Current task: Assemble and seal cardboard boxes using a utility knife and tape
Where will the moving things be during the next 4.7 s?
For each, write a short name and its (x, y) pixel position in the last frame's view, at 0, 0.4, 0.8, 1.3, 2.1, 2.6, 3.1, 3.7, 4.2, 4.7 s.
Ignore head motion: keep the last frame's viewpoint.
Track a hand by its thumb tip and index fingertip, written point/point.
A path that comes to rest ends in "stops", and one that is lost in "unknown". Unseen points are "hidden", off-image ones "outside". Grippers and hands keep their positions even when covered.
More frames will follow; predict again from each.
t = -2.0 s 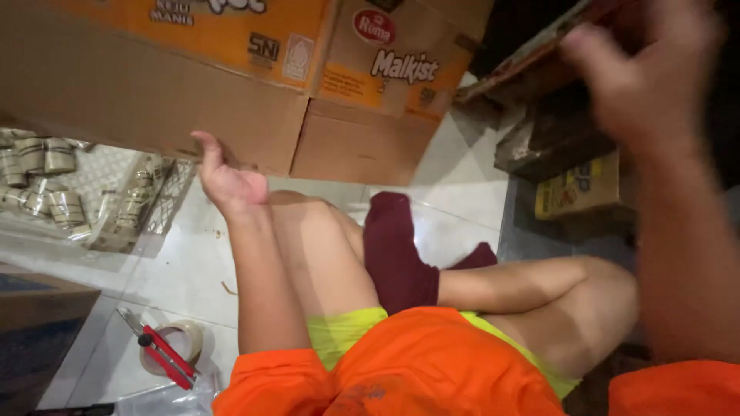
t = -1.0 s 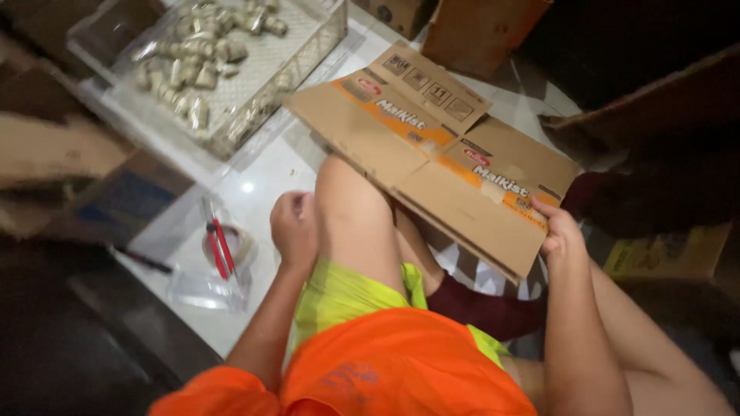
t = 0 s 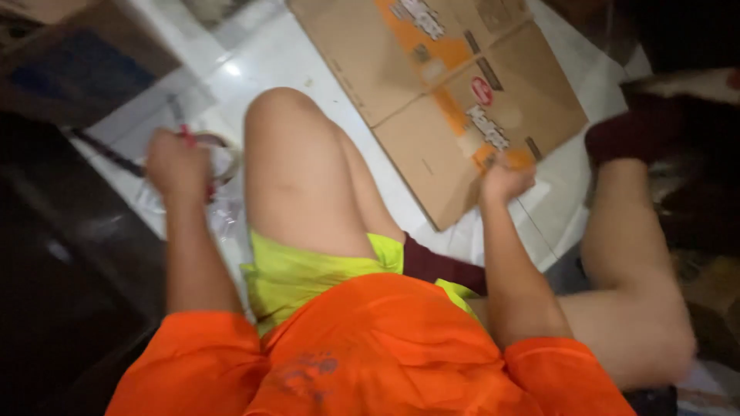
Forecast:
flattened Malkist cardboard box: (445, 81) (405, 59) (410, 76) (411, 75) (413, 77) (415, 85) (415, 91) (398, 79) (396, 71) (393, 69)
red utility knife: (191, 144) (403, 102) (432, 126) (402, 119) (407, 121) (432, 155) (456, 192) (477, 186) (432, 135) (405, 122)
left hand: (202, 141)/(182, 141) (397, 108)/(389, 110) (374, 149)/(369, 125) (373, 146)/(368, 117) (370, 145)/(367, 116) (369, 147)/(367, 115) (373, 154)/(367, 112) (377, 139)/(366, 112) (372, 124)/(382, 114) (370, 117)/(382, 108)
right hand: (518, 170)/(544, 170) (409, 162)/(428, 108) (430, 145)/(430, 129) (407, 139)/(415, 135) (414, 141)/(422, 140) (438, 172)/(447, 172) (465, 210)/(475, 209) (470, 197)/(471, 196) (433, 154)/(444, 153) (411, 139)/(425, 138)

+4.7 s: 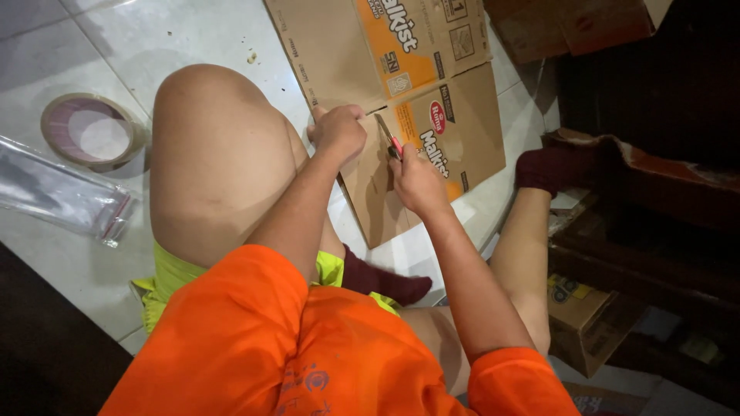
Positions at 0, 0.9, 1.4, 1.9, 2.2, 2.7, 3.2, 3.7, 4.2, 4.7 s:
flattened Malkist cardboard box: (393, 87) (415, 92) (415, 92) (415, 92) (429, 74) (530, 46) (424, 124) (433, 135) (416, 92) (416, 95)
red utility knife: (394, 146) (423, 258) (454, 241) (455, 235) (458, 239) (504, 249) (550, 260) (521, 234) (470, 188) (386, 143)
plain cardboard flap piece: hidden (395, 161) outside hidden hidden hidden hidden hidden hidden hidden
left hand: (351, 124)/(363, 118) (361, 109)/(357, 102) outside outside outside outside (492, 268)/(499, 260) (370, 244)/(392, 193) (351, 150)/(358, 115) (355, 131)/(364, 116)
right hand: (391, 160)/(403, 162) (428, 276)/(434, 271) (441, 247)/(440, 248) (445, 244)/(448, 233) (447, 243)/(443, 246) (491, 245)/(489, 246) (533, 255)/(534, 252) (500, 208)/(510, 217) (467, 186)/(472, 181) (391, 164)/(392, 162)

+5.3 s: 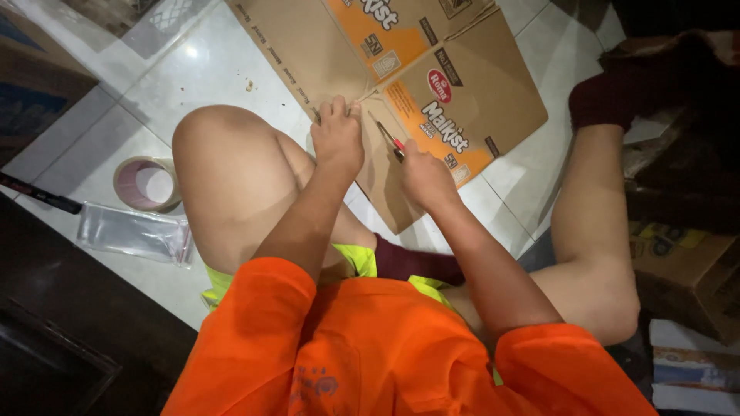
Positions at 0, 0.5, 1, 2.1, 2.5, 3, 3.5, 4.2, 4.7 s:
flattened Malkist cardboard box: (399, 75) (402, 81) (400, 71) (398, 69) (405, 75) (404, 83) stops
red utility knife: (397, 146) (437, 204) (474, 211) (385, 120) (400, 146) (437, 207) (412, 155) (420, 181) (427, 173)
left hand: (351, 127)/(356, 106) (351, 131)/(356, 107) (351, 131)/(351, 112) (364, 122)/(359, 106) (365, 116)/(363, 109) (362, 115)/(362, 112) (368, 121)/(359, 110) (365, 118)/(361, 117) (377, 137)/(366, 131)
right hand: (410, 166)/(409, 161) (448, 221)/(449, 220) (469, 226)/(475, 226) (390, 141)/(400, 137) (406, 166)/(415, 162) (439, 220)/(447, 218) (417, 175)/(426, 172) (427, 197)/(433, 195) (419, 185)/(419, 184)

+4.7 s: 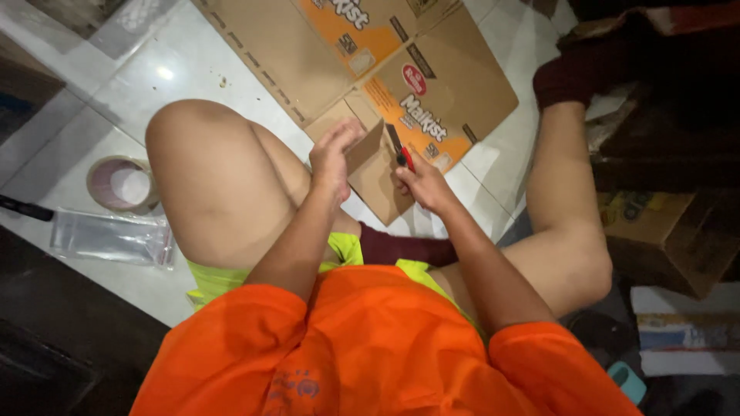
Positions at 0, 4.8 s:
flattened Malkist cardboard box: (376, 69) (367, 45)
red utility knife: (404, 156) (652, 300)
right hand: (396, 168)/(396, 168) (650, 6)/(643, 17)

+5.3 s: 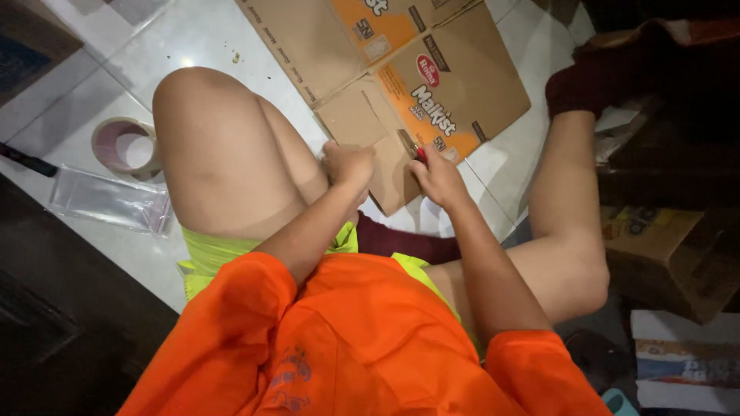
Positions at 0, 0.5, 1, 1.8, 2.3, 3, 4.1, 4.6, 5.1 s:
flattened Malkist cardboard box: (393, 69) (390, 73) (387, 68) (382, 70) (384, 71) (389, 31) (403, 22) (432, 0) outside
red utility knife: (419, 154) (406, 151) (402, 141) (394, 134) (412, 167) (464, 197) (502, 153) (579, 74) outside
left hand: (376, 152)/(336, 146) (380, 149)/(360, 145) (381, 149)/(365, 150) (382, 144)/(364, 149) (376, 144)/(358, 149) (314, 51)/(296, 51) (335, 21)/outside unknown
right hand: (407, 162)/(418, 157) (401, 160)/(413, 157) (399, 149)/(413, 150) (394, 141)/(405, 140) (409, 174)/(422, 173) (451, 207)/(458, 212) (497, 118)/(511, 127) unknown

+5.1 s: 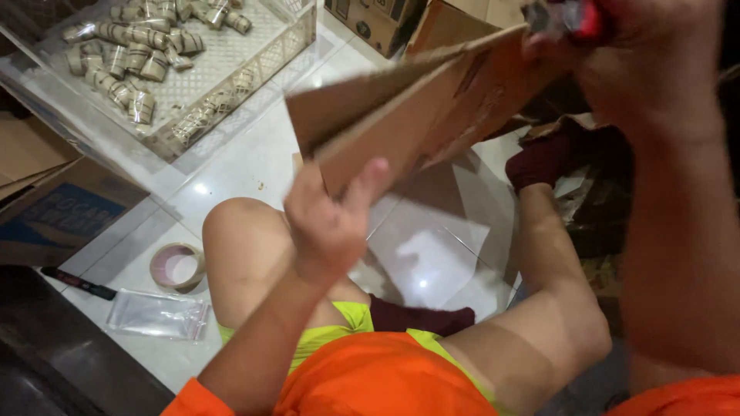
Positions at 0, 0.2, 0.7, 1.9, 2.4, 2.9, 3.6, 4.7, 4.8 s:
flattened Malkist cardboard box: (422, 116) (426, 140) (446, 212) (438, 152) (363, 176) (361, 172) (368, 170) (374, 181) (373, 180)
red utility knife: (572, 20) (572, 42) (627, 167) (615, 58) (449, 195) (417, 206) (364, 210) (396, 250) (402, 258)
left hand: (383, 168)/(360, 150) (395, 213)/(382, 188) (422, 309)/(450, 285) (397, 262)/(391, 259) (369, 248)/(356, 253) (349, 241)/(323, 206) (348, 237)/(342, 210) stops
right hand: (556, 39)/(565, 12) (511, 64)/(550, 15) (586, 174)/(607, 167) (578, 60)/(587, 50) (428, 200)/(448, 180) (403, 215)/(406, 194) (376, 224)/(375, 219) (408, 262)/(407, 259) (415, 271)/(414, 268)

